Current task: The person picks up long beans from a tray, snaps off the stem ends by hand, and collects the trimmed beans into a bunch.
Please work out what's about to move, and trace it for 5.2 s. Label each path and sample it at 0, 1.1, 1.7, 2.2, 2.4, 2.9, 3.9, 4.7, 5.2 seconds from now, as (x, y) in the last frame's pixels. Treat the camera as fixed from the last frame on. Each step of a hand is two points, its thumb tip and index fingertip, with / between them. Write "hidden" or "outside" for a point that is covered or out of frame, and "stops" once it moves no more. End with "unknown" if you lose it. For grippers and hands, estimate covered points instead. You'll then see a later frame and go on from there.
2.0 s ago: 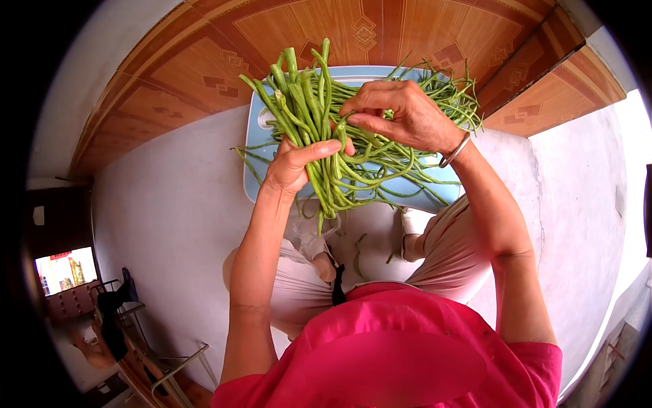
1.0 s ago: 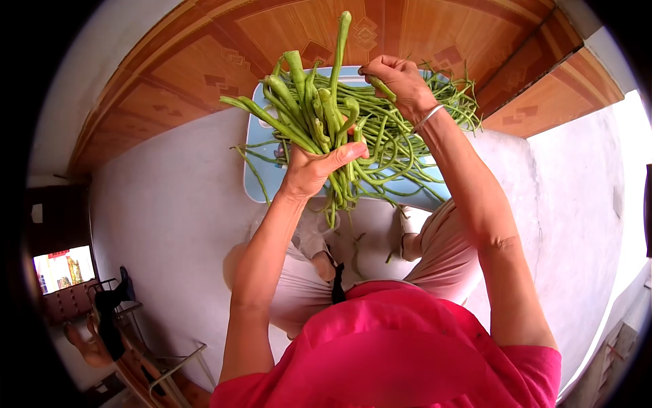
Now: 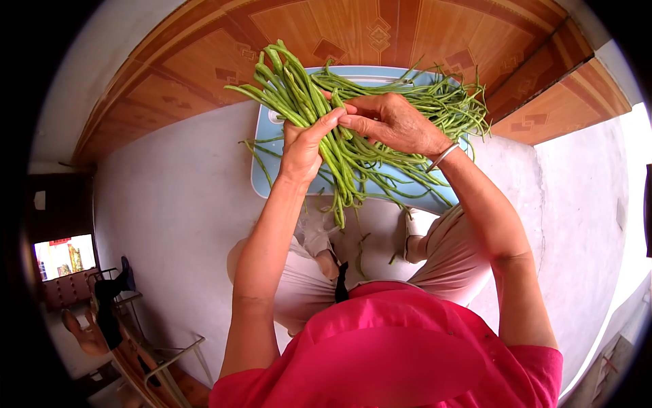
bunch of long green beans: (316, 122) (320, 124) (252, 133) (246, 137) (239, 139) (225, 142) (218, 143) (224, 136) (233, 134)
left hand: (338, 113)/(330, 96) (345, 116)/(339, 106) (212, 94)/(213, 87) (180, 106)/(184, 97) (169, 110)/(175, 102) (160, 112)/(163, 110) (136, 124)/(141, 126) (162, 109)/(164, 110) (174, 103)/(176, 100)
right hand: (345, 122)/(346, 119) (392, 78)/(380, 62) (416, 130)/(405, 127) (448, 165)/(438, 160) (457, 169)/(450, 163) (376, 108)/(375, 87) (338, 58)/(329, 82) (362, 70)/(370, 70) (415, 71)/(406, 79)

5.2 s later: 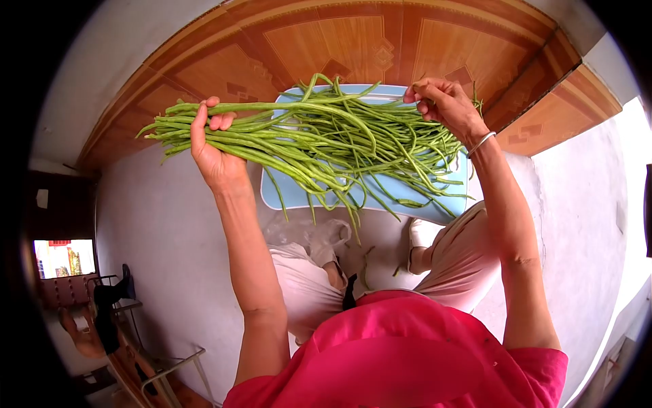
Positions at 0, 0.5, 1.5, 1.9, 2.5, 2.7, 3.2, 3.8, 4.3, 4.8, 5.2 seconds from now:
bunch of long green beans: (255, 141) (275, 138) (242, 149) (262, 152) (273, 147) (272, 148) (288, 140) (301, 135) (300, 131) (308, 129) (310, 131)
thick pale green long bean: hidden hidden hidden hidden (367, 110) (365, 97) (389, 67) (374, 131) (370, 111) (363, 122) (361, 123)
left hand: (201, 107)/(202, 105) (230, 98)/(232, 94) (169, 121)/(170, 124) (220, 115)/(222, 113) (248, 113)/(249, 109) (249, 115)/(250, 112) (281, 111)/(280, 108) (297, 107)/(295, 93) (322, 121)/(319, 103) (327, 119)/(325, 106) (330, 127)/(332, 112)
right hand: (419, 88)/(411, 96) (370, 111)/(357, 90) (399, 114)/(401, 115) (359, 115)/(368, 110) (354, 120)/(360, 109) (356, 105)/(360, 106) (370, 64)/(374, 78) (362, 138)/(369, 124) (352, 116)/(352, 114) (348, 129)/(347, 118) (353, 129)/(364, 142)

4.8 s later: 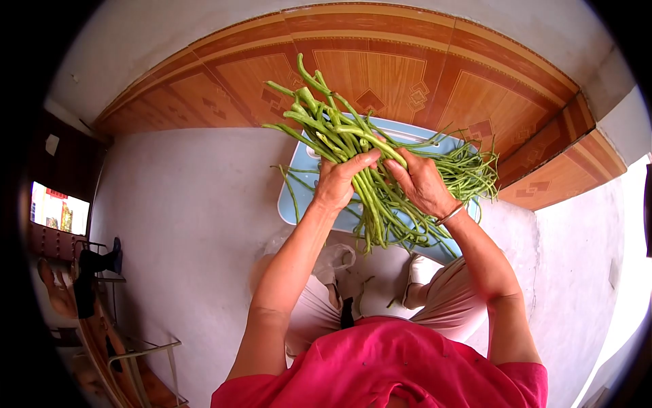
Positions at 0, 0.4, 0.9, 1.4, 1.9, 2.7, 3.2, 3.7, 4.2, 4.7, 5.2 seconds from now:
bunch of long green beans: (354, 158) (357, 160) (358, 161) (371, 167) (383, 175) (354, 166) (368, 162) (362, 162) (379, 170) (383, 173) (379, 178)
thick pale green long bean: (401, 161) (398, 162) (405, 156) (472, 157) (449, 168) (466, 136) (425, 160) (418, 164) (427, 144) (432, 148) (455, 147)
slender darker green long bean: hidden hidden hidden hidden hidden hidden hidden (400, 152) (419, 137) (421, 140) (454, 144)
left hand: (374, 153)/(373, 141) (376, 161)/(379, 148) (376, 155)/(375, 143) (394, 177)/(391, 168) (399, 191)/(402, 179) (365, 157)/(366, 146) (385, 156)/(385, 147) (375, 152)/(373, 142) (406, 182)/(400, 167) (410, 184)/(406, 172) (401, 190)/(402, 181)
right hand: (388, 166)/(388, 154) (391, 166)/(396, 178) (396, 156)/(394, 151) (438, 139)/(432, 124) (432, 158)/(426, 142) (449, 136)/(452, 143) (401, 157)/(400, 172) (399, 161)/(393, 161) (411, 133)/(399, 139) (408, 142)/(399, 143) (431, 139)/(424, 120)

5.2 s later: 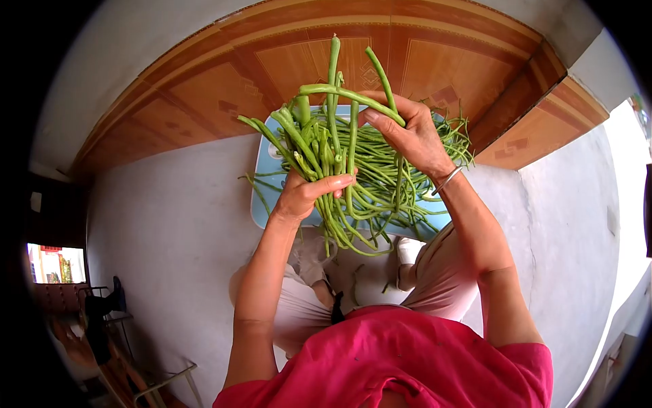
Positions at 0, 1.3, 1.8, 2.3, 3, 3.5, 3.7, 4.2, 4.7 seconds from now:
bunch of long green beans: (323, 171) (323, 172) (333, 175) (332, 167) (329, 170) (339, 171) (336, 168) (329, 169) (322, 166)
thick pale green long bean: (398, 120) (433, 102) (397, 114) (365, 131) (395, 103) (410, 96) (387, 107) stops
slender darker green long bean: (396, 117) (432, 100) (396, 110) (371, 123) (399, 107) (414, 98) (391, 110) (393, 107) (395, 106)
left hand: (349, 179)/(349, 169) (345, 190)/(349, 181) (358, 185)/(360, 163) (354, 165)/(353, 151) (347, 169)/(350, 158) (363, 181)/(365, 170) (358, 176)/(360, 165) (350, 166)/(349, 148) (339, 160)/(342, 146)
right hand: (367, 118)/(359, 100) (405, 101)/(392, 112) (375, 109)/(366, 126) (365, 121)/(347, 131) (379, 98)/(375, 109) (387, 93)/(390, 101) (365, 116)/(370, 124) stops

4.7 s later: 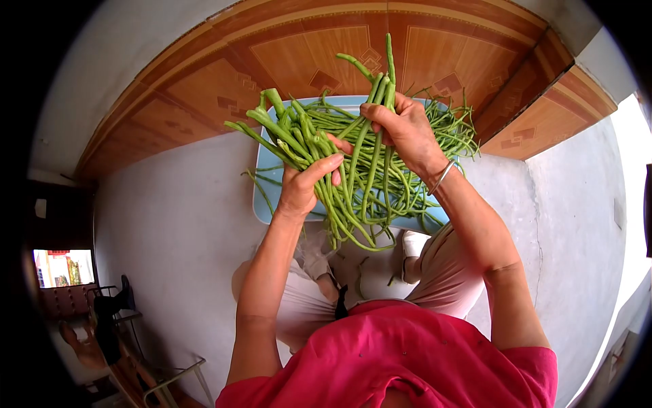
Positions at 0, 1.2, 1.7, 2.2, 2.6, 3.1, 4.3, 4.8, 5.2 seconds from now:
bunch of long green beans: (318, 163) (318, 150) (335, 152) (332, 155) (330, 158) (321, 159) (317, 157) (321, 158) (329, 163)
thick pale green long bean: (387, 100) (349, 127) (365, 117) (368, 123) (399, 104) (403, 123) (391, 115) (412, 99) (406, 110)
slender darker green long bean: (392, 97) (354, 133) (368, 125) (372, 121) (400, 102) (403, 118) (388, 111) (409, 95) (405, 105)
left hand: (335, 156)/(337, 141) (316, 127)/(328, 115) (360, 157)/(357, 132) (344, 145)/(349, 123) (355, 158)/(355, 148) (346, 158)/(344, 147) (339, 153)/(338, 143) (344, 155)/(342, 144) (351, 165)/(351, 153)
right hand: (364, 108)/(369, 114) (331, 153)/(325, 140) (342, 129)/(343, 133) (341, 126)/(343, 122) (366, 100)/(363, 87) (388, 131)/(382, 120) (368, 117)/(366, 125) (387, 89)/(379, 110) (379, 113)/(376, 115)

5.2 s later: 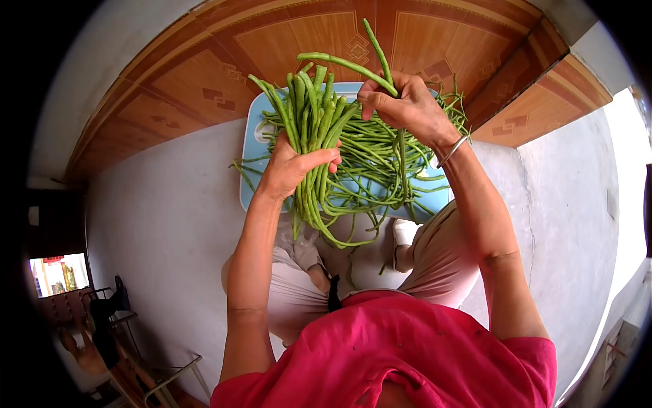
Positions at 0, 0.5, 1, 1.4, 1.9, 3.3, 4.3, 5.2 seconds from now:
bunch of long green beans: (313, 150) (306, 148) (303, 150) (305, 149) (308, 151) (312, 155) (311, 156) (299, 143)
thick pale green long bean: (393, 93) (386, 105) (395, 90) (392, 96) (394, 101) (400, 100) (388, 114) (333, 108)
slender darker green long bean: (392, 88) (383, 99) (393, 85) (391, 91) (392, 98) (399, 96) (386, 107) (343, 103)
left hand: (336, 151)/(336, 139) (328, 149)/(329, 136) (325, 149)/(325, 137) (329, 151)/(328, 138) (332, 154)/(331, 139) (336, 162)/(338, 145) (337, 167)/(341, 147) (308, 120)/(308, 105)
right hand: (365, 96)/(362, 98) (364, 121)/(367, 116) (364, 88)/(358, 93) (357, 97)/(352, 96) (372, 118)/(367, 118) (362, 110)/(355, 101) (371, 127)/(364, 124) (340, 105)/(345, 119)

